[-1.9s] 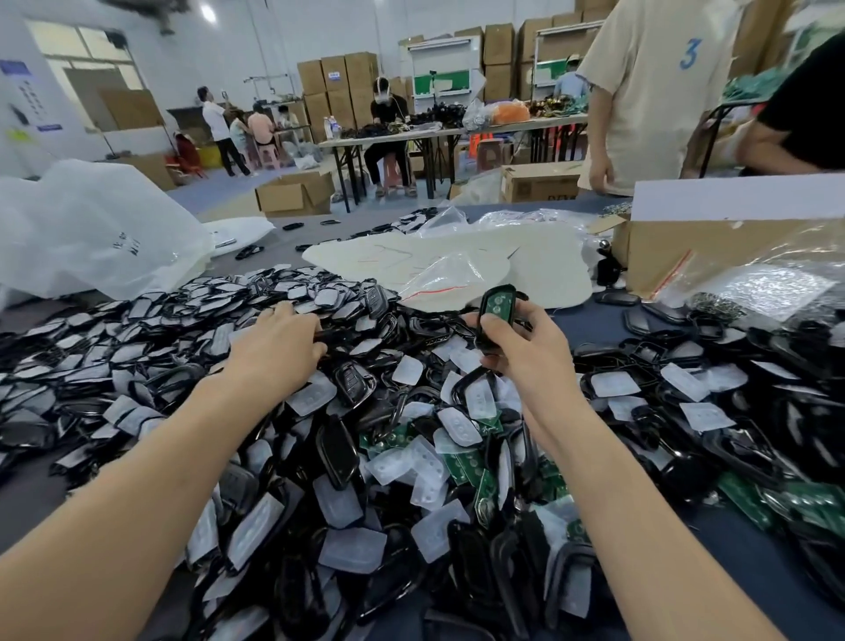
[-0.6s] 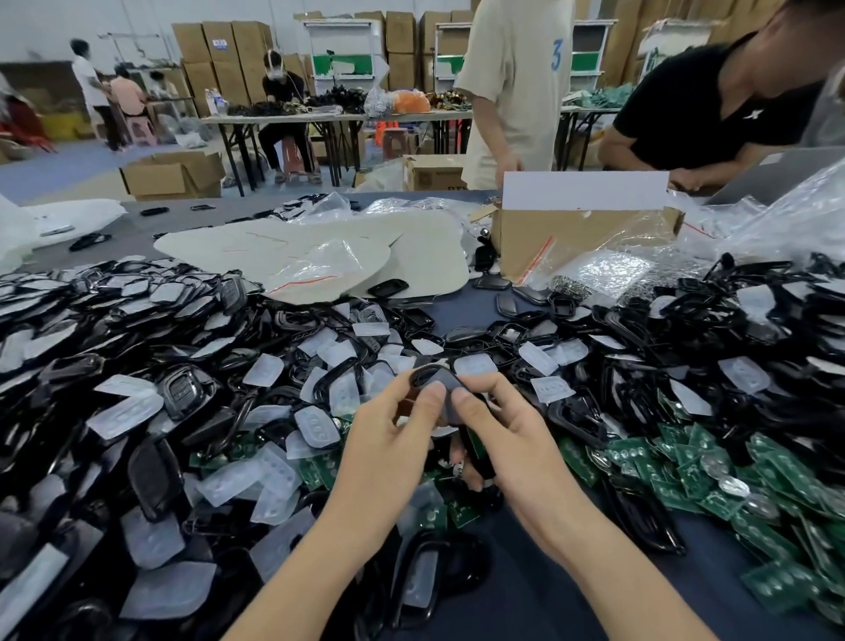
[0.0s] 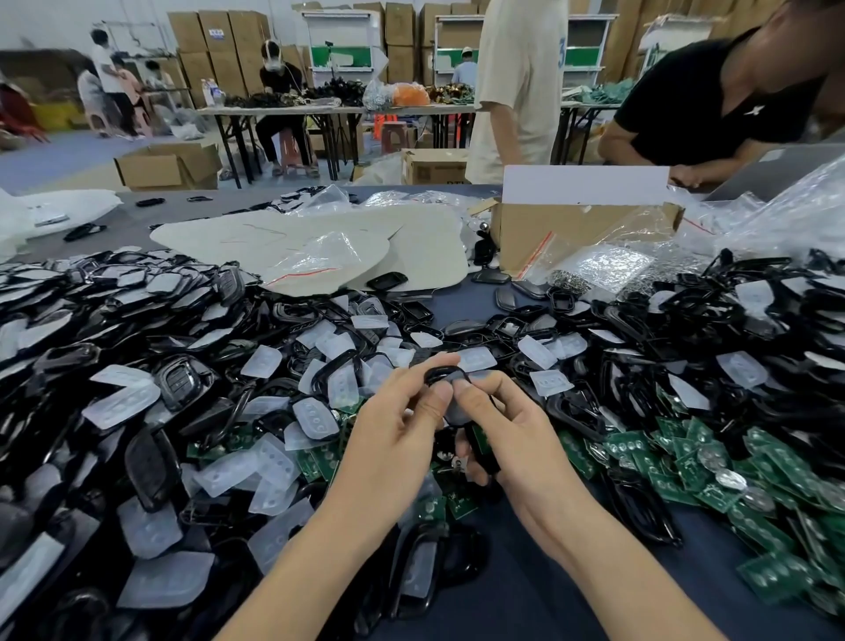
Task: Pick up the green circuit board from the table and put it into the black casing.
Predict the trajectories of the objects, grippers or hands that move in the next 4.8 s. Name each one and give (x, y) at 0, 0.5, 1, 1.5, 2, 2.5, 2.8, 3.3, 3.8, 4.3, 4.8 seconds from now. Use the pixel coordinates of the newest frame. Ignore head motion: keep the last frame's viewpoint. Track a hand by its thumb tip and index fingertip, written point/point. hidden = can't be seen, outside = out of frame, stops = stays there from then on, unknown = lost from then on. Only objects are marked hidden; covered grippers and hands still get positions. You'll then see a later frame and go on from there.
black casing with green circuit board inside: (482, 447) (478, 449) (476, 448) (478, 436) (475, 408) (472, 393) (482, 395) (469, 408) (462, 411) (475, 396) (481, 395)
black cover with grey rubber pad: (449, 394) (447, 395) (440, 389) (422, 377) (400, 371) (385, 366) (399, 360) (438, 382) (442, 384) (467, 384) (476, 386)
left hand: (445, 384)/(467, 357) (442, 386)/(463, 354) (427, 372)/(448, 365) (421, 367)/(425, 401) (398, 359)/(406, 384) (385, 358)/(404, 370) (396, 360)/(408, 351) (438, 389)/(433, 369) (436, 389)/(436, 370) (450, 415)/(471, 357) (469, 421)/(467, 362)
right hand: (448, 383)/(459, 404) (450, 386)/(456, 410) (447, 389)/(439, 399) (456, 399)/(443, 376) (463, 406)/(453, 368) (468, 389)/(471, 366) (460, 393)/(457, 371) (449, 412)/(444, 416) (449, 408)/(439, 405) (456, 400)/(443, 406) (450, 394)/(458, 429)

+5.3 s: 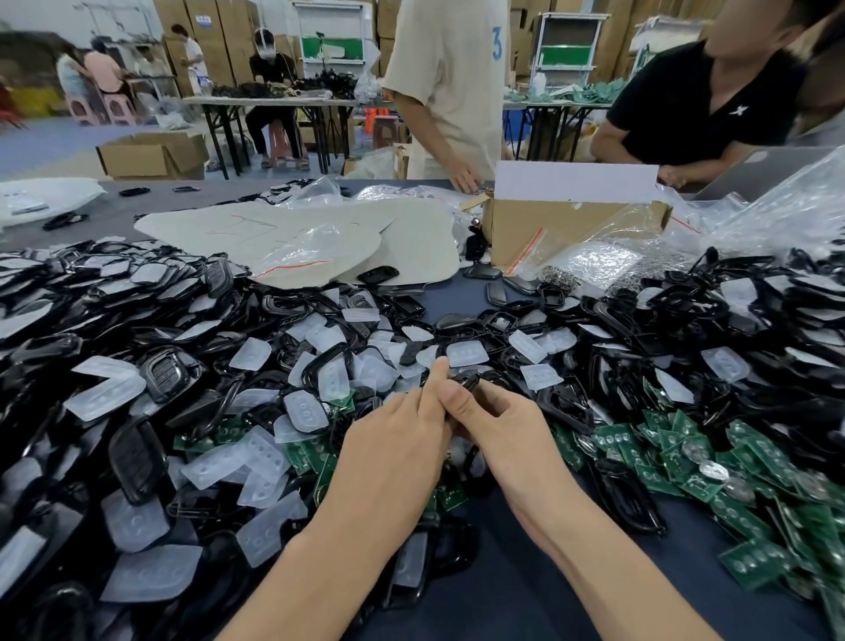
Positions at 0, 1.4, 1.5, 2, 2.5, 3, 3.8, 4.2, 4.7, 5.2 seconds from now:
black casing with green circuit board inside: (467, 389) (461, 389) (464, 387) (454, 385) (452, 389) (453, 383) (455, 372) (471, 380) (468, 394) (472, 384)
black cover with grey rubber pad: (462, 381) (458, 380) (461, 378) (452, 377) (451, 381) (452, 375) (456, 363) (469, 372) (468, 388) (472, 377)
left hand: (445, 426)/(440, 361) (454, 399)/(460, 410) (458, 393)/(463, 392) (448, 388)/(457, 365) (443, 390)/(455, 363) (453, 383)/(459, 361) (420, 372)/(442, 358) (431, 376)/(465, 365) (420, 413)/(449, 370) (425, 406)/(454, 363)
right hand: (438, 380)/(445, 421) (469, 381)/(454, 366) (475, 377)/(459, 363) (461, 380)/(451, 367) (460, 381)/(449, 371) (465, 381)/(453, 370) (447, 387)/(453, 331) (448, 386)/(468, 363) (442, 403)/(450, 385) (446, 394)/(451, 376)

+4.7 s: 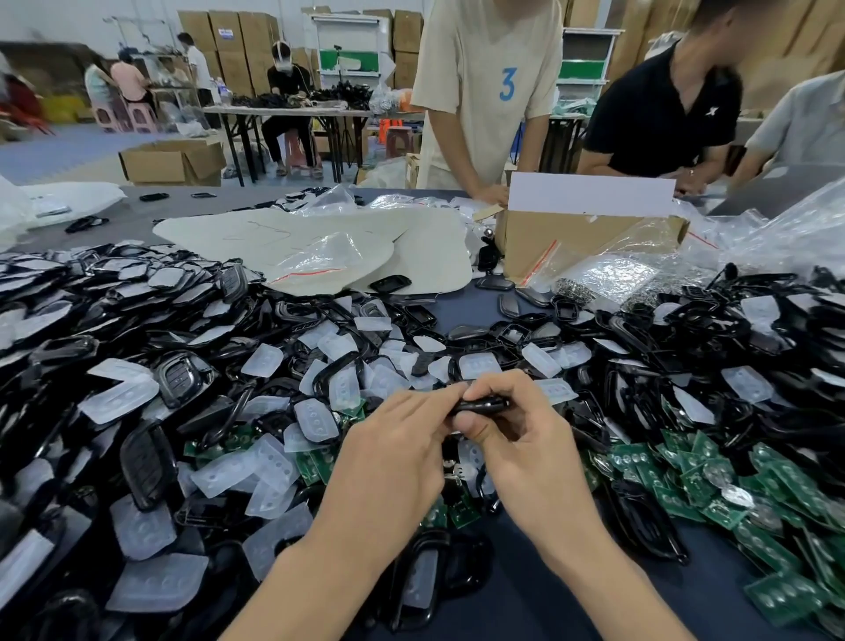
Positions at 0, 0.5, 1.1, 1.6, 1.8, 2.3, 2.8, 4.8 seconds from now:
black casing with green circuit board inside: (482, 407) (486, 397) (474, 382) (467, 387) (463, 388) (452, 390) (459, 390) hidden
black cover with grey rubber pad: (482, 400) (486, 390) (471, 375) (465, 380) (461, 382) (452, 383) (459, 383) hidden
left hand: (432, 425)/(463, 382) (438, 417)/(468, 375) (442, 395)/(454, 362) (456, 393)/(448, 376) (454, 394)/(440, 383) (419, 412)/(444, 365) (422, 408)/(448, 368) unknown
right hand: (455, 415)/(464, 397) (460, 407)/(466, 388) (504, 360)/(435, 368) (498, 362)/(431, 366) (497, 364)/(439, 363) (444, 392)/(439, 355) (456, 393)/(445, 361) unknown

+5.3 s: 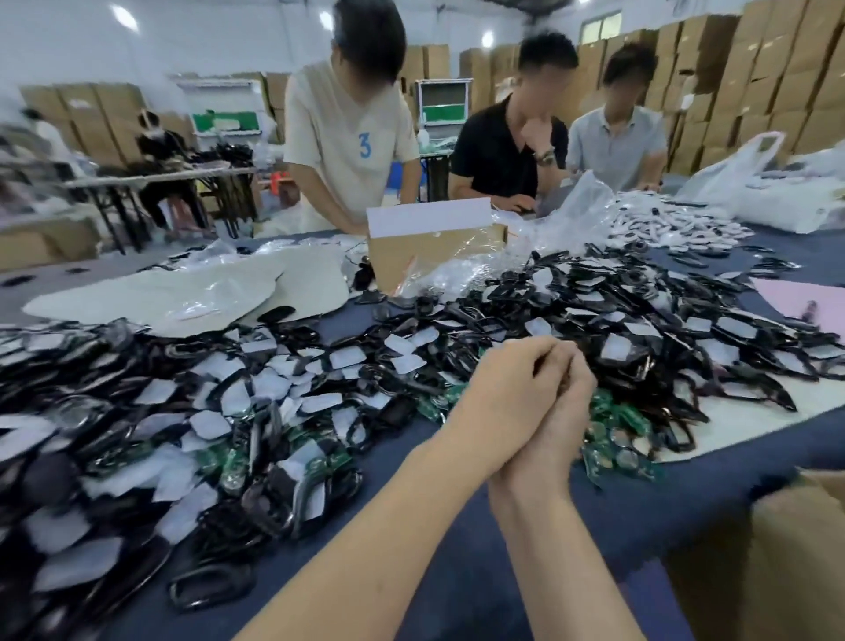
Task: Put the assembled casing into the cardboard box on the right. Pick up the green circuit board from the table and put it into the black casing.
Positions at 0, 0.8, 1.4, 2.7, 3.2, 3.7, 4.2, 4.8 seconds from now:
black casing shell: hidden hidden hidden (317, 360) (370, 342) (375, 350) (378, 347) (371, 349)
green circuit board: hidden hidden hidden hidden (325, 444) (323, 447) (312, 419) (328, 398)
left hand: (560, 347)/(573, 368) (264, 340)/(278, 345) (319, 346)/(320, 348) (316, 369)/(324, 332) (280, 378)/(297, 354) (336, 438)/(332, 421) (319, 419)/(334, 409) (323, 402)/(340, 392)

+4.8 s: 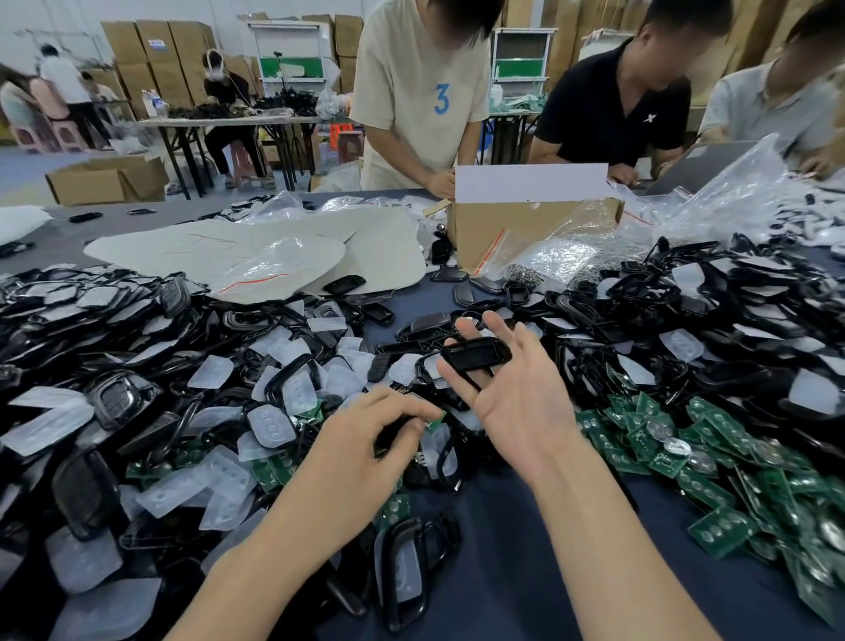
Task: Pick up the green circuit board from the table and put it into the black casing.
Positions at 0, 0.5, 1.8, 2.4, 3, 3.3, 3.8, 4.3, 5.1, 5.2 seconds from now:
black casing shell: (477, 353) (467, 347) (379, 363) (378, 365) (375, 369) (373, 370) (373, 369) (370, 371) (312, 370) (297, 358)
green circuit board: (430, 422) (410, 400) (367, 373) (367, 373) (363, 376) (362, 377) (363, 373) (364, 370) (310, 363) (294, 350)
left hand: (421, 423)/(446, 415) (404, 415)/(429, 383) (358, 370)/(354, 362) (359, 370)/(355, 362) (363, 371)/(347, 368) (364, 372)/(347, 371) (366, 369)/(336, 362) (360, 366)/(353, 359) (222, 366)/(235, 346) (132, 347)/(151, 338)
right hand: (511, 324)/(480, 318) (483, 341)/(466, 314) (388, 372)/(370, 343) (386, 373)/(370, 343) (385, 378)/(365, 348) (378, 382)/(362, 347) (378, 384)/(363, 349) (379, 381)/(363, 350) (304, 369)/(316, 353) (290, 357)/(296, 333)

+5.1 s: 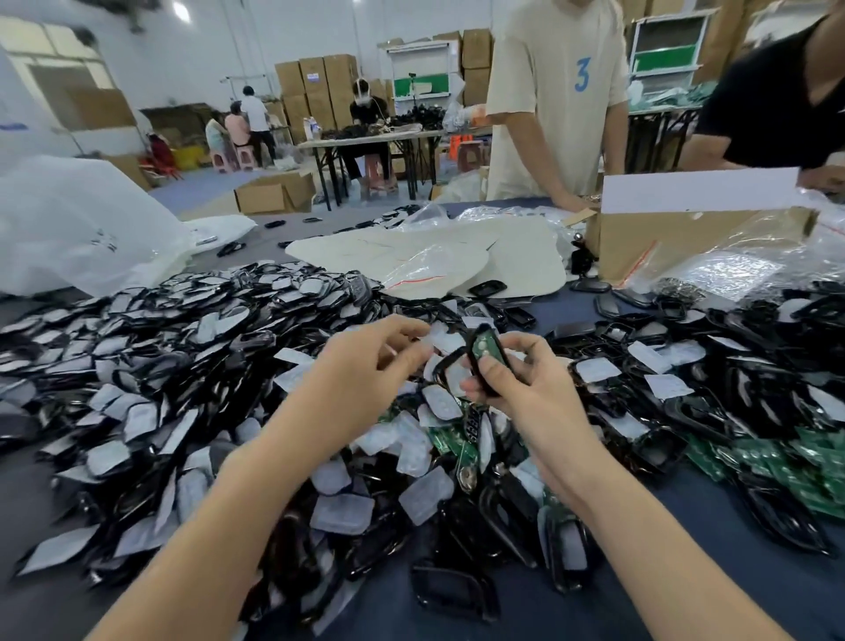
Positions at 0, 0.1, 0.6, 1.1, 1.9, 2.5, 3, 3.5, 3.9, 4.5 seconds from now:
black casing shell: (487, 359) (477, 347) (438, 284) (451, 291) (551, 367) (592, 386) (585, 389) (584, 389) (604, 369) (581, 379)
green circuit board: (488, 353) (478, 340) (442, 275) (454, 283) (554, 362) (591, 386) (583, 388) (582, 388) hidden hidden
black cover with grey rubber pad: hidden hidden hidden hidden (431, 287) (556, 361) (555, 367) (571, 369) (600, 360) (578, 373)
left hand: (428, 346)/(437, 332) (366, 325)/(377, 320) (266, 278)/(261, 309) (312, 283)/(291, 290) (426, 291)/(424, 288) (551, 368)/(548, 359) (557, 376)/(549, 370) (568, 381)/(565, 374) (595, 404)/(594, 365) (541, 407)/(563, 364)
right hand: (482, 357)/(491, 345) (471, 346)/(478, 326) (431, 280)/(442, 251) (444, 287)/(453, 259) (534, 364)/(525, 346) (576, 374)/(564, 368) (567, 378)/(555, 377) (576, 384)/(552, 377) (596, 355)/(565, 363) (554, 386)/(566, 365)

